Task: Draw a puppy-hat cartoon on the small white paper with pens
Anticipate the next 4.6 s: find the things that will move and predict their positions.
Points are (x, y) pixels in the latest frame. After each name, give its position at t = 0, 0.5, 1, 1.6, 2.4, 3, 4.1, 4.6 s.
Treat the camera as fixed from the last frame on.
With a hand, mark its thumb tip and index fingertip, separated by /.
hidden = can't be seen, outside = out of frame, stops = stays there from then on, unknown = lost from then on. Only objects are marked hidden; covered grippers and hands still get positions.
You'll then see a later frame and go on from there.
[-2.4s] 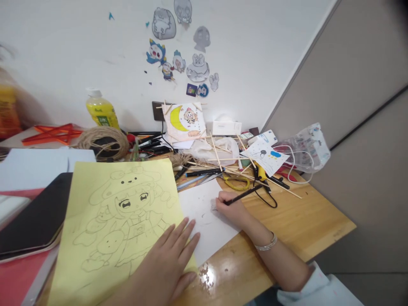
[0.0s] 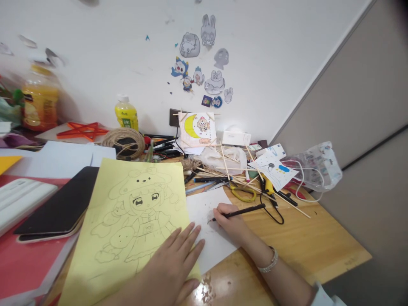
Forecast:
black pencil: (237, 212) (238, 212) (266, 215) (252, 218) (239, 214) stops
left hand: (194, 273)/(205, 243) (193, 273)/(205, 243) (192, 276)/(205, 243) (193, 282)/(206, 245) (195, 290)/(211, 253) (197, 287)/(211, 252) stops
right hand: (214, 210)/(224, 221) (215, 210)/(225, 221) (241, 187)/(241, 192) (221, 202)/(220, 207) (212, 213)/(224, 223) (212, 215)/(224, 224) stops

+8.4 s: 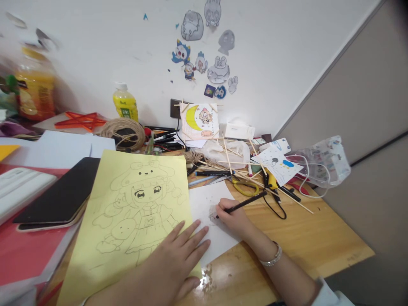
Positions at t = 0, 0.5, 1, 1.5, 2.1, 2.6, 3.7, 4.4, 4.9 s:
black pencil: (241, 205) (241, 205) (242, 206) (241, 206) (242, 206) (266, 209) (250, 206) stops
right hand: (216, 207)/(228, 215) (216, 209)/(226, 217) (216, 207)/(228, 215) (218, 208)/(228, 215) (216, 209)/(227, 217) (229, 196)/(234, 203) (222, 206)/(231, 216) stops

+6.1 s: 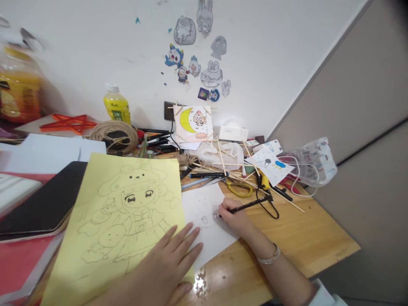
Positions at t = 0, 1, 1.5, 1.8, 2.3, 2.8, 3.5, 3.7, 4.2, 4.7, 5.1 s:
black pencil: (245, 207) (244, 207) (245, 206) (253, 211) (245, 210) stops
right hand: (220, 206)/(228, 214) (218, 209)/(227, 218) (219, 208)/(229, 215) (219, 199)/(222, 207) (217, 206)/(225, 216) (217, 208)/(226, 216) (218, 207)/(227, 215) (218, 206)/(228, 215) (217, 209)/(227, 218) (219, 209)/(228, 216) (215, 209)/(224, 218)

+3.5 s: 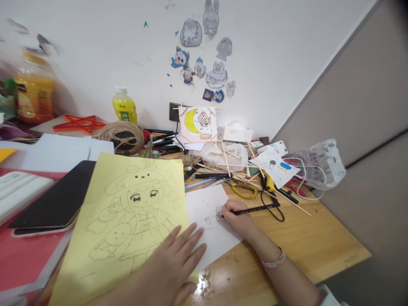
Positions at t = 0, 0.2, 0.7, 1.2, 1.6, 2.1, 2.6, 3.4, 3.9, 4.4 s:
black pencil: (250, 210) (250, 210) (249, 210) (250, 209) (251, 212) (242, 218) (242, 215) (242, 216) (245, 207) (277, 216)
right hand: (222, 208)/(232, 217) (222, 207)/(232, 216) (222, 210)/(231, 219) (223, 209)/(233, 217) (219, 210)/(228, 220) (210, 214)/(218, 224) (211, 212)/(222, 222) (211, 216)/(220, 225) (216, 208)/(225, 218) (242, 186)/(244, 191)

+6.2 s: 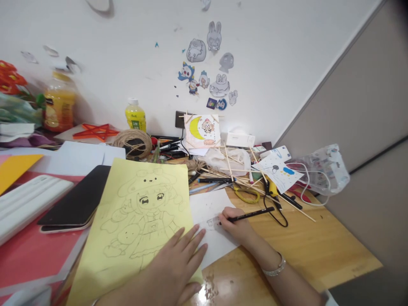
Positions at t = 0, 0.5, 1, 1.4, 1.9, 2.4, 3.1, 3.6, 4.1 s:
black pencil: (246, 216) (245, 216) (244, 214) (244, 216) (244, 215) (245, 212) (237, 224) (259, 216) (272, 222)
left hand: (195, 281)/(207, 249) (194, 281)/(207, 248) (196, 279)/(208, 248) (195, 279)/(208, 249) (195, 279)/(208, 248) (193, 277)/(207, 248) (195, 276)/(211, 257) (197, 264)/(206, 251) (189, 253)/(204, 243)
right hand: (219, 215)/(230, 225) (218, 216)/(230, 225) (218, 217)/(229, 225) (218, 218)/(228, 225) (219, 217)/(230, 225) (219, 213)/(231, 224) (227, 200)/(225, 200) (249, 185)/(245, 184) (258, 186)/(250, 190)

